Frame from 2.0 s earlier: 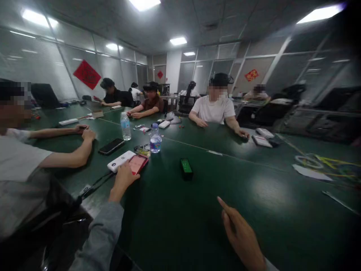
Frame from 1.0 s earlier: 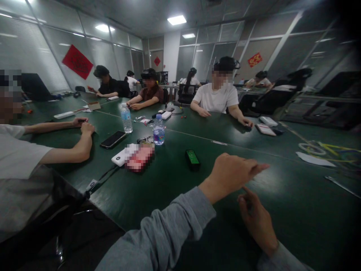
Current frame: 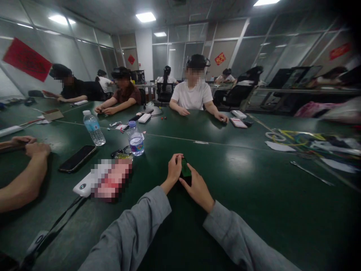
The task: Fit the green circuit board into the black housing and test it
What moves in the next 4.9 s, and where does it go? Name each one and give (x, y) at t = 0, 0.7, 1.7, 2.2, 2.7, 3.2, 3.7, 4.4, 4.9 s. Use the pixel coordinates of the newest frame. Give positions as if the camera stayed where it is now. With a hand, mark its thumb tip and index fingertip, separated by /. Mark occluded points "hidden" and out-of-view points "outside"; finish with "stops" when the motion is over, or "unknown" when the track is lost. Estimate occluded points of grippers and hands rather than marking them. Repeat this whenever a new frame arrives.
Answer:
green circuit board with small display: (186, 169) (194, 166) (192, 162) (189, 162) (186, 163) (187, 161) (189, 161) (190, 164) (190, 164)
black plastic housing: (186, 172) (194, 168) (191, 163) (196, 167) (187, 168) (185, 167) (188, 167) stops
left hand: (179, 155)/(183, 155) (187, 158)/(187, 155) (191, 160)/(187, 154) (186, 158)/(196, 162) (178, 155)/(194, 158) (178, 153)/(191, 158) (181, 153)/(194, 158) stops
right hand: (180, 178)/(186, 163) (192, 174)/(197, 162) (196, 169)/(199, 162) (196, 172)/(201, 162) (190, 178)/(185, 165) (185, 180)/(184, 166) (189, 174)/(194, 161) stops

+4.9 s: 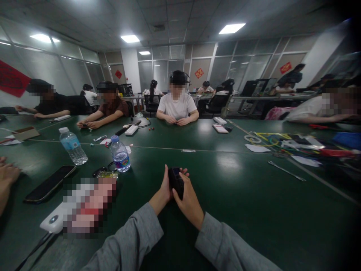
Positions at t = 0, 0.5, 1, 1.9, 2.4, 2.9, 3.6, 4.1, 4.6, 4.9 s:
black plastic housing: (176, 182) (177, 181) (178, 181) (189, 176) (186, 178) stops
right hand: (175, 189)/(178, 174) (177, 188)/(180, 174) (178, 188)/(183, 174) (188, 182)/(194, 170) (186, 183)/(188, 169) (183, 186)/(184, 170) (183, 187)/(182, 171) (179, 186)/(182, 171) (176, 191)/(182, 170) (181, 189)/(182, 171)

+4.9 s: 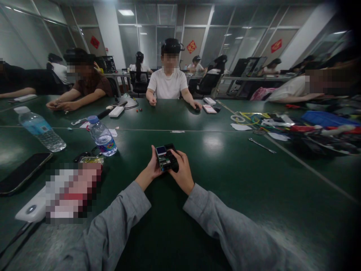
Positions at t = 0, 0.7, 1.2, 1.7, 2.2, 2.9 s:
left hand: (155, 146)/(172, 149) (154, 146)/(173, 151) (160, 147)/(171, 152) (170, 159)/(169, 153) stops

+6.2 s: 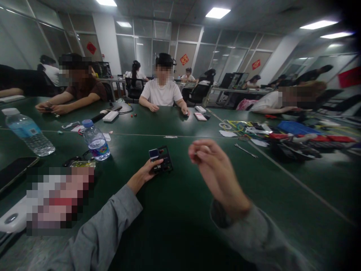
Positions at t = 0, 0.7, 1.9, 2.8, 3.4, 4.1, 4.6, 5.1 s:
green circuit board with small display: (155, 159) (155, 157) (156, 156) (156, 157) (156, 157) (151, 155) (142, 152) (147, 153)
left hand: (163, 160)/(162, 154) (160, 156)/(161, 152) (162, 159)/(161, 154) (163, 158)/(162, 153) (162, 156)/(161, 152) (156, 152)/(157, 148) (146, 148)/(146, 145) (141, 145)/(150, 147)
right hand: (188, 154)/(186, 142) (167, 159)/(168, 150) (165, 160)/(168, 150) (166, 161)/(169, 151) (166, 161)/(169, 150) (163, 161)/(167, 152) (164, 161)/(168, 155) (166, 160)/(169, 153)

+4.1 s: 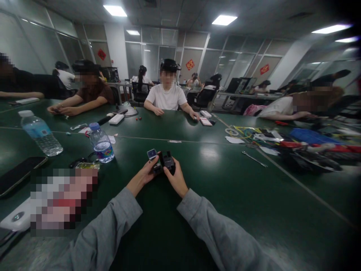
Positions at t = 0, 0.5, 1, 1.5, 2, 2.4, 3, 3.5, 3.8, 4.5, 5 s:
green circuit board with small display: (155, 160) (145, 157) (150, 159) (152, 158) (158, 161) (152, 163) (154, 164) (159, 164) (161, 164) (164, 165) (166, 164)
left hand: (159, 157)/(160, 153) (150, 153)/(150, 149) (144, 149)/(154, 152) (147, 151)/(154, 152) (152, 153)/(158, 154) (147, 151)/(157, 156) (147, 152)/(159, 153) (152, 153)/(162, 151) (154, 153)/(161, 150) (156, 154)/(160, 151) (160, 154)/(168, 156)
right hand: (166, 168)/(171, 158) (167, 168)/(171, 161) (169, 167)/(173, 159) (170, 168)/(173, 158) (173, 166)/(176, 158) (170, 168)/(173, 159) (156, 178)/(157, 164) (156, 177)/(163, 161) (160, 174)/(166, 159) (160, 173)/(168, 158) (162, 172)/(170, 156)

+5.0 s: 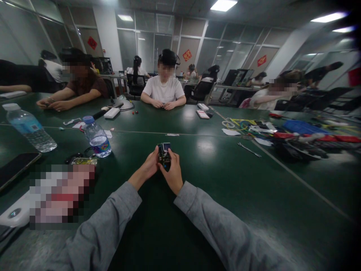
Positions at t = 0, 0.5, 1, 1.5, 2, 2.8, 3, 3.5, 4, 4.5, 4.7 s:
green circuit board with small display: (164, 156) (149, 151) (150, 151) (154, 155) (154, 158) (165, 152) (167, 151) (173, 148) (167, 158) hidden hidden
left hand: (158, 146)/(166, 148) (144, 143)/(154, 145) (144, 143)/(154, 146) (150, 146)/(158, 151) (149, 146)/(161, 152) (157, 144)/(167, 146) (157, 144)/(168, 145) (155, 144)/(157, 142) (160, 148)/(163, 150) (168, 155)/(163, 143) (172, 158)/(167, 143)
right hand: (161, 164)/(168, 148) (167, 160)/(171, 147) (171, 158)/(174, 147) (164, 161)/(171, 148) (161, 162)/(166, 149) (163, 160)/(168, 150) (164, 159)/(170, 150) (170, 155)/(172, 151) (165, 155)/(160, 155) (170, 150)/(161, 153) (171, 151)/(162, 153)

